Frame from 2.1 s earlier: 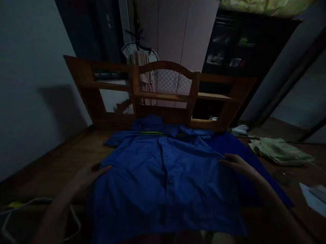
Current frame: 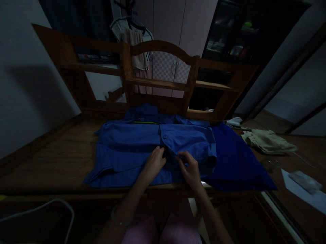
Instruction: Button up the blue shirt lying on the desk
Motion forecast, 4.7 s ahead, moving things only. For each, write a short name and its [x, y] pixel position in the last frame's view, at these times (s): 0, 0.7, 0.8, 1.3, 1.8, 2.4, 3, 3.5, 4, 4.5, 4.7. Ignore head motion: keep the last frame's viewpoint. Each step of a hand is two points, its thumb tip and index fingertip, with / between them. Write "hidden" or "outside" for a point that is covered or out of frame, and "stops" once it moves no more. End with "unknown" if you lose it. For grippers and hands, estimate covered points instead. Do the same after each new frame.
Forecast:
left hand: [165, 156]/[168, 153] [165, 165]/[163, 166] [165, 165]/[163, 165] [163, 167]/[163, 164] [161, 168]/[162, 164] [162, 167]/[163, 165] [163, 163]/[161, 159] [162, 162]/[158, 159] [163, 165]/[161, 162] [165, 165]/[163, 163] [165, 165]/[164, 164]
right hand: [178, 158]/[178, 157] [176, 160]/[178, 161] [173, 163]/[175, 163] [167, 168]/[165, 166] [169, 167]/[166, 168] [167, 169]/[166, 167] [169, 165]/[168, 165] stops

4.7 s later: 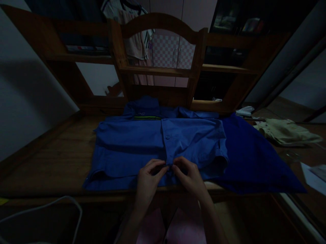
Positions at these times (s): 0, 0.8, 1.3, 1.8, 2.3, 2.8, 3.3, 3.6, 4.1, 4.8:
left hand: [168, 167]/[167, 164] [169, 166]/[170, 167] [169, 165]/[168, 169] [172, 164]/[167, 170] [170, 162]/[168, 168] [170, 162]/[168, 169] [169, 162]/[165, 161] [168, 163]/[173, 160] stops

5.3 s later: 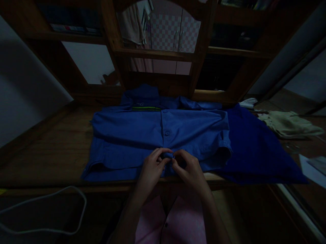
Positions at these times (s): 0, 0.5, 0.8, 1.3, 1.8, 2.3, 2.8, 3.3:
left hand: [170, 159]/[172, 153] [170, 159]/[172, 153] [170, 158]/[168, 146] [170, 158]/[170, 151] [171, 158]/[169, 154] [170, 158]/[171, 154] [170, 157]/[173, 153] [170, 158]/[171, 149]
right hand: [174, 161]/[173, 160] [174, 161]/[172, 158] [174, 161]/[173, 159] [174, 161]/[173, 159] [175, 161]/[173, 159] [175, 160]/[173, 159] [175, 157]/[174, 160] [176, 154]/[173, 156]

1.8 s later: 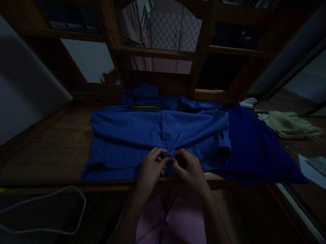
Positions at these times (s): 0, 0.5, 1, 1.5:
right hand: [175, 161]/[173, 158] [175, 160]/[174, 158] [175, 157]/[174, 159] [177, 154]/[173, 156]

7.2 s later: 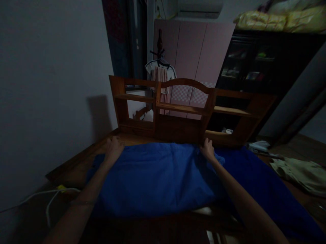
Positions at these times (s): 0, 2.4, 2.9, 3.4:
right hand: [199, 144]/[202, 140] [240, 171]/[241, 173] unknown

